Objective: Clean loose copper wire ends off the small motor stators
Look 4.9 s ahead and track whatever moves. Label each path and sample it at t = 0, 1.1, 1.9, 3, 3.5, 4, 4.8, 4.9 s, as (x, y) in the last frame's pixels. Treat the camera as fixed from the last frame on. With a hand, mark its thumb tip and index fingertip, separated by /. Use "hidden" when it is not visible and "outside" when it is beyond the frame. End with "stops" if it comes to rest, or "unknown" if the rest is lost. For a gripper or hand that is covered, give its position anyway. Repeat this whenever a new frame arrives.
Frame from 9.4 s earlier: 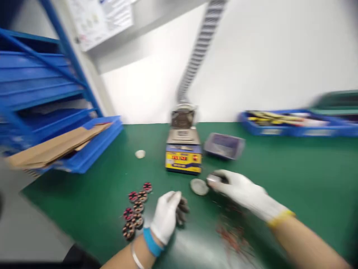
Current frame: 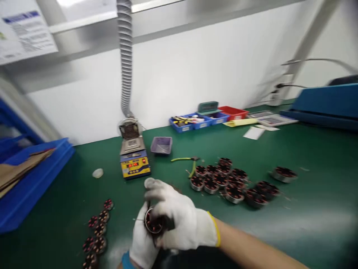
small copper-wound motor stator: (155, 221) (159, 223) (157, 211) (148, 222) (152, 220) (158, 219) (154, 207) (161, 215)
left hand: (148, 197)/(163, 208) (145, 194)/(159, 211) (140, 193)/(148, 206) (134, 195)/(136, 204) (140, 191)/(147, 203) (148, 194)/(162, 206) (157, 203)/(153, 194) (165, 214)/(159, 200)
right hand: (160, 247)/(153, 219) (158, 207)/(152, 208) (156, 193)/(160, 200) (149, 206)/(146, 214) (152, 209)/(150, 216) (156, 201)/(153, 209) (161, 179)/(155, 179) (161, 186)/(155, 187)

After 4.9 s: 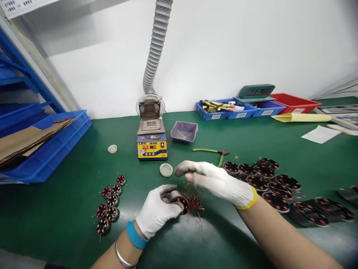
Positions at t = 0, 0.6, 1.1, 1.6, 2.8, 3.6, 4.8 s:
small copper-wound motor stator: (180, 205) (173, 198) (167, 188) (163, 182) (180, 203) (169, 183) (180, 170)
left hand: (186, 207)/(178, 189) (187, 215)/(177, 193) (169, 182)/(165, 183) (162, 180)/(161, 180) (172, 187)/(178, 193) (156, 183)/(159, 170) (181, 211)/(183, 199)
right hand: (186, 177)/(177, 175) (177, 206)/(169, 206) (193, 179)/(182, 170) (175, 178)/(172, 179) (184, 197)/(182, 200) (170, 195)/(164, 173) (177, 175)/(176, 166)

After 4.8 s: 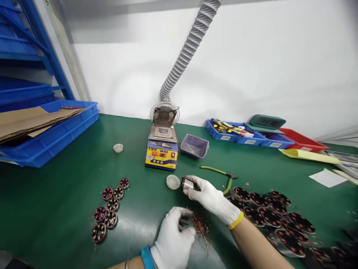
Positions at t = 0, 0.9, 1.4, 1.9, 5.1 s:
small copper-wound motor stator: (189, 185) (187, 174) (164, 119) (170, 120) hidden
left hand: (190, 231)/(193, 218) (198, 230)/(193, 212) (194, 228)/(197, 216) (198, 230)/(204, 221) unknown
right hand: (186, 189)/(184, 179) (190, 174)/(183, 167) (167, 122)/(164, 120) (165, 118)/(172, 120) unknown

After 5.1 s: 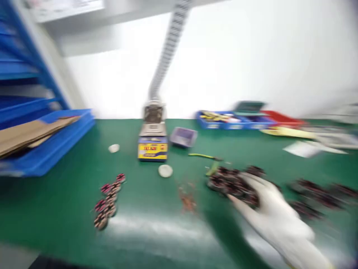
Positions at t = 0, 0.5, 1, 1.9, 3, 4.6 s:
small copper-wound motor stator: (216, 182) (215, 180) (166, 204) (172, 199) (168, 200) (148, 190)

